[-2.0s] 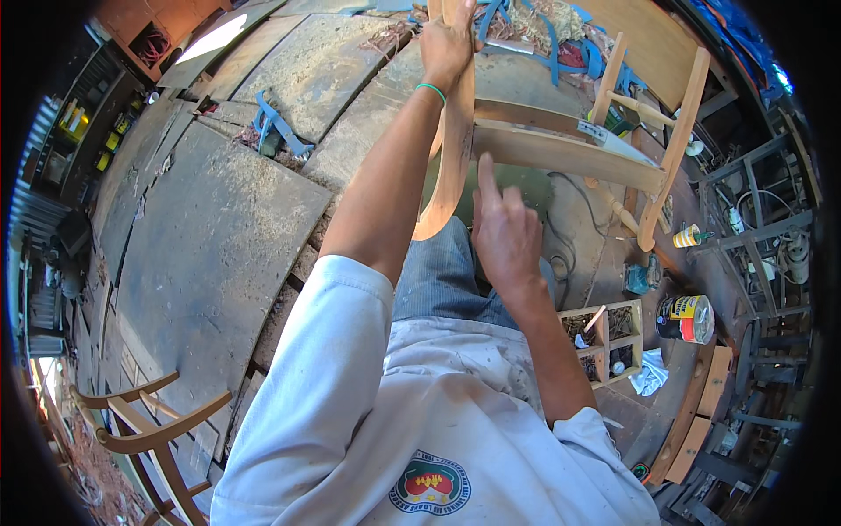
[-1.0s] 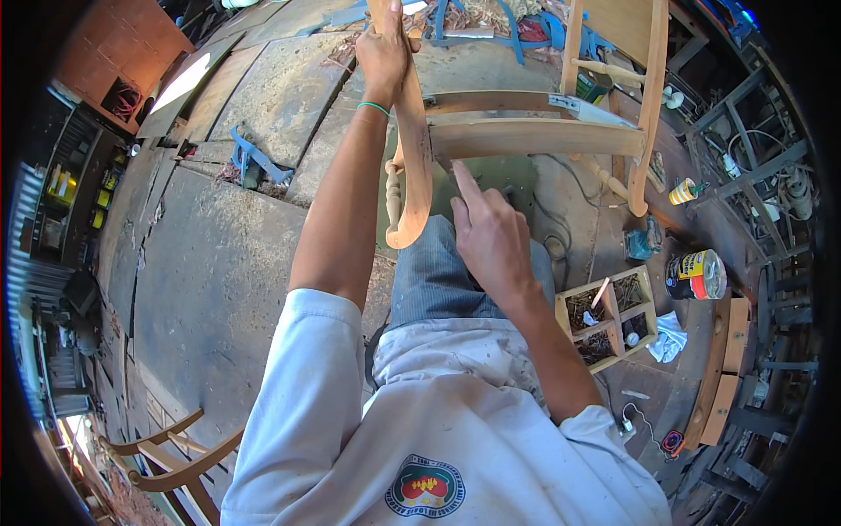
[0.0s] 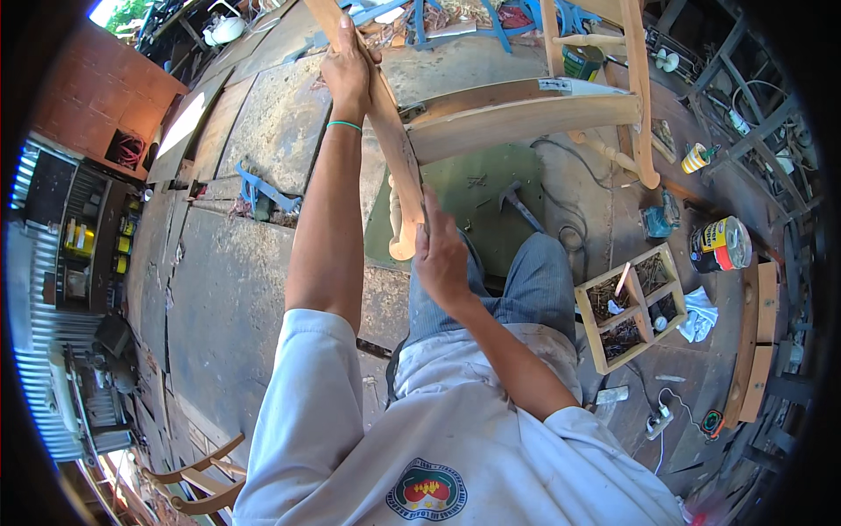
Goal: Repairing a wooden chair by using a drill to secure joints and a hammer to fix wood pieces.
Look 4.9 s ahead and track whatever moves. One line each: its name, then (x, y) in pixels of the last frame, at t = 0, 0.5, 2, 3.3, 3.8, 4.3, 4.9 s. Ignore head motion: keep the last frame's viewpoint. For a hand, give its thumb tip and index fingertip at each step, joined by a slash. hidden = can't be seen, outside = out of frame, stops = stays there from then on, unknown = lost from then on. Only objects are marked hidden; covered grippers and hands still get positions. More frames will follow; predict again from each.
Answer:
wooden chair frame: (519, 118) (510, 109) (517, 114) (520, 121) (526, 121) (521, 125) (524, 137)
small dark-handled hand saw: (426, 210) (430, 197) (434, 194) (440, 206) (516, 31) (445, 212) (434, 203)
left hand: (346, 21)/(367, 49) (340, 21)/(364, 41) (343, 27)/(371, 46) (344, 30)/(370, 45) (340, 27)/(370, 44) (345, 33)/(371, 50) (350, 38)/(378, 57)
right hand: (421, 228)/(432, 186) (417, 206)/(430, 173) (430, 199)/(432, 183) (436, 209)/(438, 189) (493, 89)/(497, 54) (453, 235)/(459, 203) (441, 232)/(445, 206)

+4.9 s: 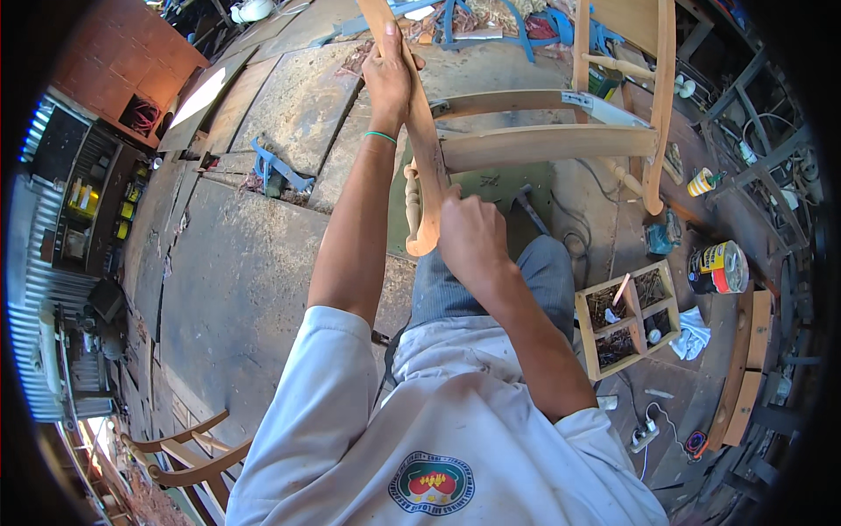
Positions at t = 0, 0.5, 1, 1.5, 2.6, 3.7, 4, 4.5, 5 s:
wooden chair frame: (541, 138) (543, 148) (546, 158) (546, 165) (606, 183) (694, 269) (693, 257) (706, 246) (712, 253)
small dark-handled hand saw: (451, 191) (487, 173) (461, 228) (456, 227) (597, 299) (628, 377) (671, 442) (619, 340) (623, 331)
left hand: (390, 24)/(412, 47) (393, 33)/(415, 55) (377, 47)/(411, 60) (355, 67)/(403, 64) (698, 100)/(703, 128) (795, 307)/(774, 336) (793, 290)/(780, 318) (789, 238)/(782, 255) (786, 242)/(775, 259)
right hand: (455, 219)/(460, 195) (497, 195)/(500, 157) (473, 246)/(473, 215) (460, 255)/(467, 222) (593, 321)/(604, 296) (624, 383)/(635, 368) (666, 421)/(678, 413) (609, 360)/(630, 337) (614, 349)/(634, 324)

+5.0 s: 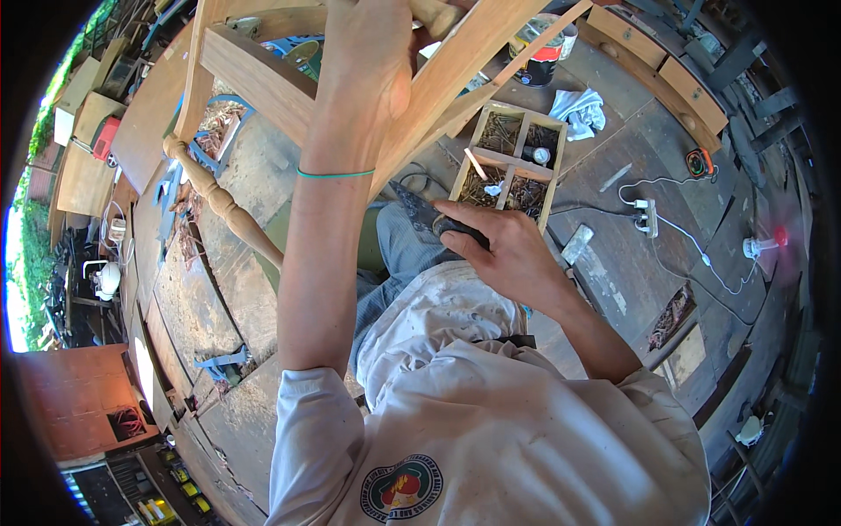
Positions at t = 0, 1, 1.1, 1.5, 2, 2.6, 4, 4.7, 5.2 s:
wooden chair frame: (368, 99) (359, 97) (360, 97) (362, 96) (359, 98) (366, 97) (362, 100) (360, 122) (335, 165)
small dark-handled hand saw: (438, 222) (432, 224) (433, 225) (530, 181) (429, 224) (439, 222) (420, 222) (549, 176) (515, 212)
left hand: outside outside outside outside/(426, 6) outside/(420, 3) outside outside/(427, 1) (296, 10)/(330, 11) (197, 179)/(205, 180)
right hand: (451, 241)/(441, 205) (445, 245)/(439, 210) (445, 246)/(439, 211) (511, 205)/(506, 166) (443, 245)/(437, 213) (466, 232)/(458, 199) (434, 241)/(428, 209) (546, 206)/(555, 175) (521, 235)/(525, 206)

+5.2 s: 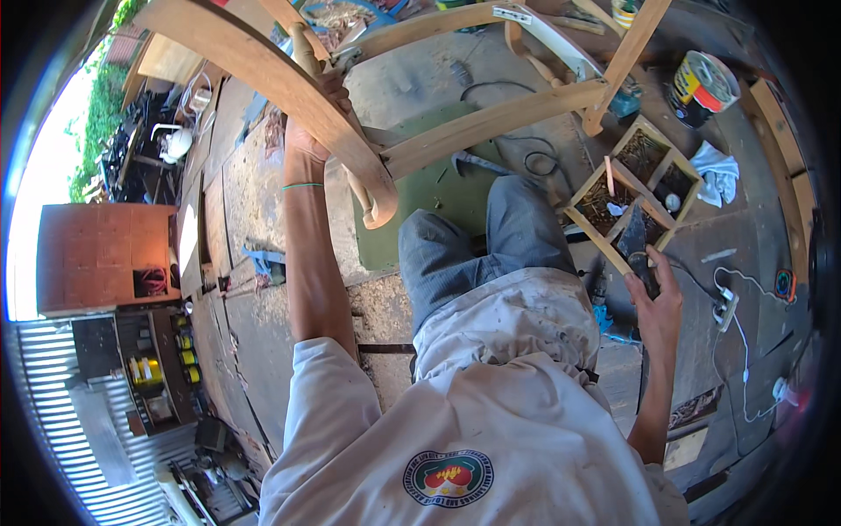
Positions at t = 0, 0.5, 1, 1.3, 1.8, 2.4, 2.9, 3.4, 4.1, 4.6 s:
wooden chair frame: (473, 112) (462, 145) (474, 120) (474, 120) (470, 123) (477, 119) stops
small dark-handled hand saw: (636, 252) (606, 239) (593, 169) (582, 145) (583, 107) (580, 142) (578, 138) (589, 143) (578, 145) (578, 147)
left hand: (314, 75)/(323, 78) (318, 161)/(319, 163) (389, 227)/(392, 230) (528, 132)/(515, 99) (549, 137)/(527, 126) stops
right hand: (632, 278)/(646, 251) (603, 266)/(618, 241) (592, 183)/(598, 162) (583, 162)/(585, 146) (591, 136)/(590, 114) (583, 163)/(584, 150) (584, 160)/(583, 148) (592, 155)/(594, 137) (581, 164)/(582, 153) (581, 167)/(582, 156)

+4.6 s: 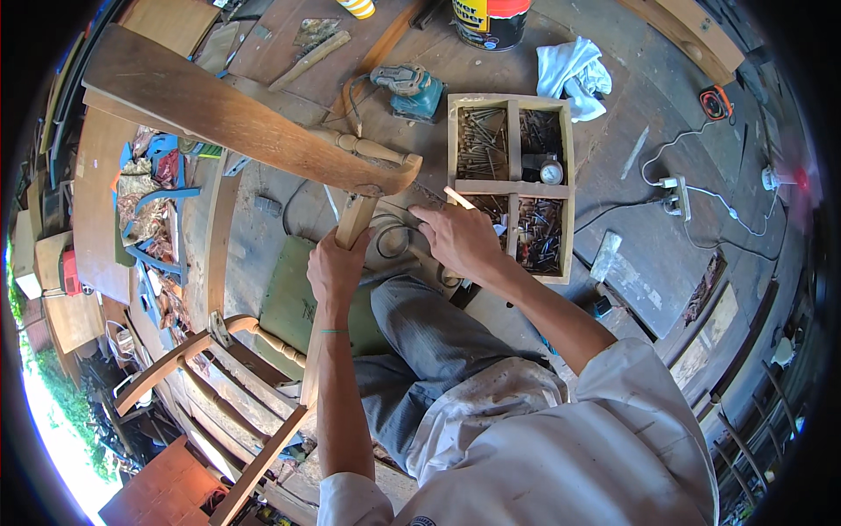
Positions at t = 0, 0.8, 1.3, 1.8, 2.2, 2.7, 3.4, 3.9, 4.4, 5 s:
small dark-handled hand saw: (407, 210) (402, 207) (416, 215) (404, 205) (395, 214) (409, 207) (406, 205) (380, 210) (408, 207) (421, 214)
right hand: (426, 230)/(419, 214) (428, 226)/(416, 214) (429, 227)/(417, 207) (426, 224)/(422, 215) (415, 227)/(403, 216) (428, 229)/(423, 211) (424, 224)/(418, 209) (405, 231)/(388, 204) (426, 225)/(420, 208) (441, 240)/(430, 210)

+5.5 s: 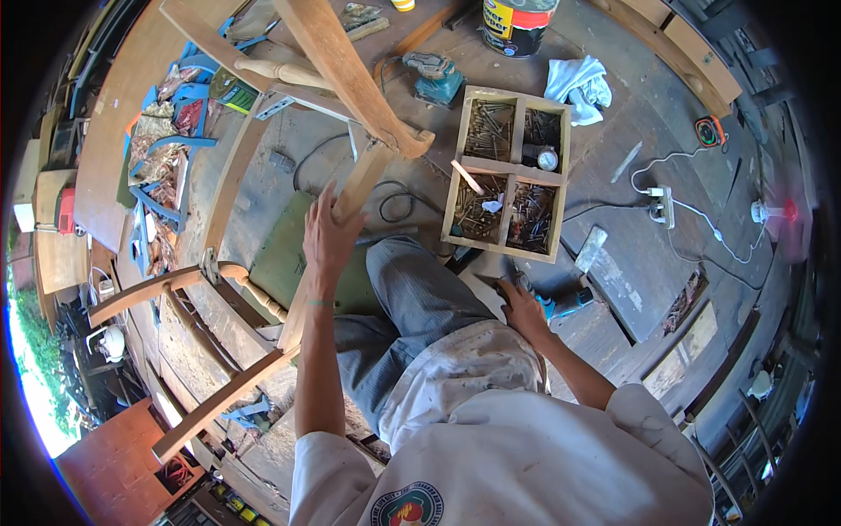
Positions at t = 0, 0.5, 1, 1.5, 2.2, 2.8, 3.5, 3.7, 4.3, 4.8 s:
wooden chair frame: (310, 213) (301, 220) (300, 220) (303, 217) (296, 223) (294, 223) (291, 226) (290, 229) (285, 232) (284, 233)
left hand: (365, 215)/(334, 183) (349, 244)/(329, 252) (350, 245)/(330, 252) (350, 245)/(328, 251) (352, 242)/(329, 259) (353, 244)/(330, 256) (355, 242)/(332, 255) stops
right hand: (504, 307)/(503, 278) outside outside outside outside outside outside outside outside outside

